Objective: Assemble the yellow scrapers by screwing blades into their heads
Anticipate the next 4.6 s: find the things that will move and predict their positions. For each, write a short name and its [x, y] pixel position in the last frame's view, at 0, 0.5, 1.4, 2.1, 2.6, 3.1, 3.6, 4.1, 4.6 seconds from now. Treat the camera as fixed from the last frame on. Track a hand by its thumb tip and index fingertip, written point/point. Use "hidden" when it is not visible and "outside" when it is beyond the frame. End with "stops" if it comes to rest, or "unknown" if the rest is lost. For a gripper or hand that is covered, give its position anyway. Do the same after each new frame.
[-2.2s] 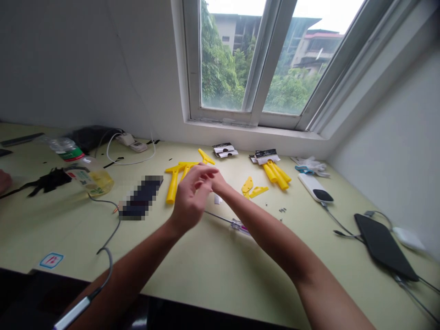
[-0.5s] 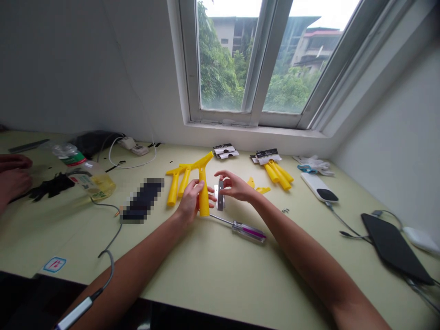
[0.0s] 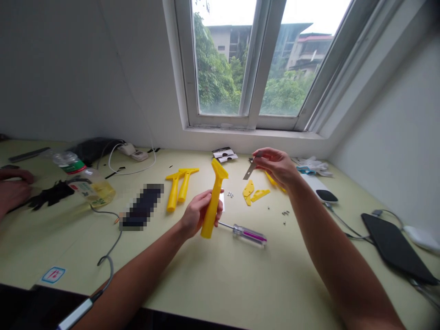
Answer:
yellow scraper handle: [214, 199] [223, 215] [221, 218] [214, 240] [200, 237] [202, 234] [202, 237] [202, 238] [203, 240]
metal scraper blade: [250, 169] [248, 184] [242, 187] [230, 201] [217, 198] [215, 197] [217, 199] stops
left hand: [213, 195]/[222, 193] [222, 207]/[232, 205] [220, 207]/[230, 206] [226, 208]/[228, 212] [220, 197]/[219, 206] stops
right hand: [255, 161]/[253, 156] [241, 179]/[235, 172] [233, 179]/[235, 180] [222, 194]/[223, 194] [246, 182]/[248, 185] [272, 209]/[269, 208] [271, 209]/[270, 210] [266, 206]/[269, 207] [263, 198]/[263, 197]

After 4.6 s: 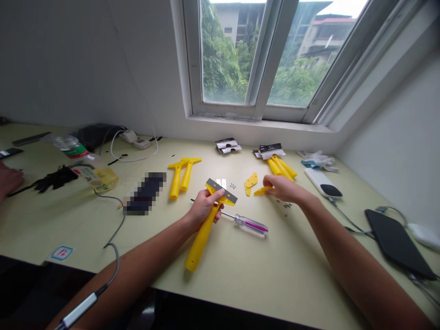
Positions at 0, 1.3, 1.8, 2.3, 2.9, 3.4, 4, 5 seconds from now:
yellow scraper handle: [206, 228] [209, 232] [210, 235] [209, 235] [213, 234] [216, 234] [211, 227] [213, 229]
metal scraper blade: [222, 191] [230, 196] [230, 196] [230, 197] [232, 195] [231, 194] [226, 187] [223, 185]
yellow blade clamp plate: [263, 191] [231, 198] [227, 202] [229, 202] [230, 200] [230, 198] [224, 191] [222, 190]
left hand: [226, 190]/[223, 197] [216, 183]/[228, 202] [221, 187]/[229, 205] [230, 194]/[228, 203] [233, 198]/[232, 203] [233, 198]/[231, 201] [227, 191]/[225, 195] [227, 190]/[226, 196]
right hand: [266, 191]/[266, 189] [233, 194]/[232, 196] [226, 197]/[230, 202] [231, 195]/[230, 198] [247, 184]/[245, 186] [240, 188]/[238, 192] [237, 192]/[236, 194] [236, 198]/[236, 201]

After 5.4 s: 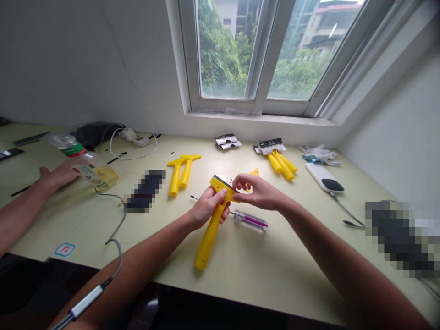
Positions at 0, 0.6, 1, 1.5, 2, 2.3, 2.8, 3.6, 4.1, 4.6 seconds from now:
yellow scraper handle: [211, 226] [212, 227] [212, 226] [213, 221] [215, 210] [216, 209] [210, 211] [211, 214] [213, 218] [212, 218]
metal scraper blade: [224, 182] [225, 183] [225, 183] [230, 181] [232, 179] [234, 179] [227, 173] [235, 176] [233, 177] [234, 180]
yellow blade clamp plate: [222, 188] [223, 189] [223, 189] [227, 186] [229, 183] [231, 184] [224, 178] hidden hidden hidden
small metal screw: hidden hidden hidden hidden hidden hidden hidden [240, 183] [232, 186] [234, 189]
left hand: [228, 189]/[225, 195] [229, 190]/[228, 196] [228, 189]/[227, 195] [231, 197]/[223, 177] [227, 201]/[242, 195] [226, 202]/[240, 195] [226, 190]/[225, 179] [228, 194]/[227, 185] [230, 196]/[229, 188] [233, 201]/[230, 190]
right hand: [234, 196]/[235, 192] [231, 199]/[229, 191] [233, 197]/[230, 191] [234, 194]/[234, 187] [235, 193]/[236, 187] [245, 187]/[242, 186] [282, 201]/[277, 197] [244, 186]/[241, 186] [237, 187]/[234, 189] [234, 188]/[239, 184]

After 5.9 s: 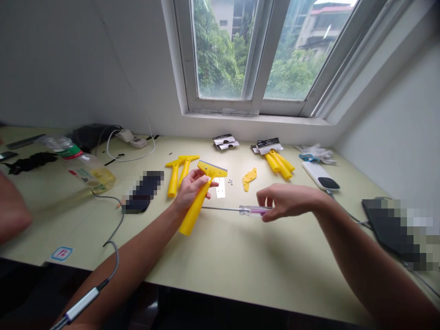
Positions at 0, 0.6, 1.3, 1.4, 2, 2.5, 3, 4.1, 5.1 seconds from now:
yellow scraper handle: [198, 201] [204, 209] [204, 210] [204, 210] [205, 208] stops
metal scraper blade: [213, 166] [222, 173] [223, 174] [223, 174] [219, 174] [217, 173] stops
screwdriver with clear purple handle: [244, 210] [296, 158] [281, 159] [281, 158] [274, 165] [269, 164] [268, 164] stops
small metal screw: [206, 170] [216, 178] [217, 177] [217, 177] [215, 176] [213, 176] stops
left hand: [212, 178]/[207, 172] [220, 184]/[216, 178] [221, 186]/[217, 179] [221, 185]/[217, 179] [219, 183]/[213, 179] [219, 183]/[211, 179] stops
right hand: [265, 218]/[265, 210] [322, 145]/[337, 135] [304, 148]/[319, 140] [303, 145]/[317, 139] [289, 167]/[301, 150] [287, 165]/[288, 141] [285, 166]/[285, 142] [283, 168]/[282, 146] [286, 166]/[288, 140]

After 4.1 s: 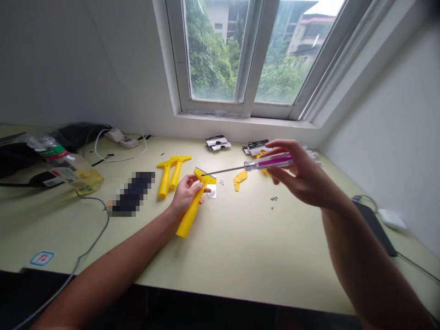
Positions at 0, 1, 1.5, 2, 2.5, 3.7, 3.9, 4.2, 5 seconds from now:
yellow scraper handle: [193, 205] [194, 206] [194, 206] [194, 206] [194, 206] [184, 193] [184, 194] [188, 201] [194, 209]
metal scraper blade: [206, 173] [206, 173] [205, 172] [205, 173] [205, 173] [187, 159] [189, 160] [198, 165] [212, 173]
screwdriver with clear purple handle: [251, 166] [250, 164] [250, 164] [249, 165] [249, 165] [238, 186] [233, 209] [227, 218] [228, 222]
left hand: [206, 183]/[200, 178] [206, 182]/[199, 179] [207, 183]/[199, 180] [206, 183]/[199, 180] [206, 183]/[199, 180] [189, 169]/[183, 165] [191, 170]/[185, 166] [199, 175]/[192, 171] [205, 183]/[204, 182]
right hand: [268, 168]/[266, 147] [270, 166]/[272, 142] [268, 169]/[271, 139] [267, 169]/[268, 144] [266, 168]/[268, 147] [251, 178]/[255, 179] [245, 211]/[244, 201] [238, 228]/[236, 216] [230, 190]/[227, 194]

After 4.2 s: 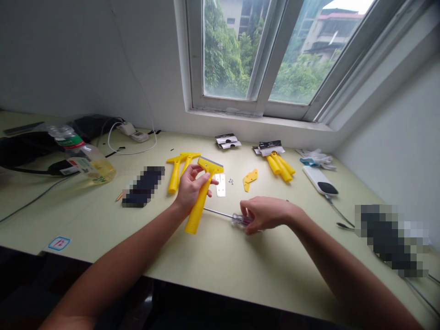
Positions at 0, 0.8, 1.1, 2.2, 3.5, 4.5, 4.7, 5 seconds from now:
yellow scraper handle: [200, 198] [206, 207] [208, 204] [211, 221] [213, 220] [218, 213] stops
metal scraper blade: [212, 162] [226, 172] [234, 173] [236, 184] [242, 201] [237, 181] [234, 178] [231, 176]
yellow blade clamp plate: hidden hidden [231, 179] [234, 196] [237, 204] hidden hidden hidden
left hand: [212, 173]/[205, 169] [218, 181]/[216, 180] [225, 187]/[217, 176] [237, 200]/[237, 200] [237, 216]/[233, 202] [233, 196]/[242, 187] [231, 192]/[243, 192] [231, 195]/[240, 191]
right hand: [248, 229]/[246, 217] [240, 190]/[237, 194] [240, 197]/[233, 197] [238, 192]/[241, 188] [286, 203]/[283, 201] [255, 186]/[249, 185] [250, 185]/[245, 187] [245, 187]/[242, 189]

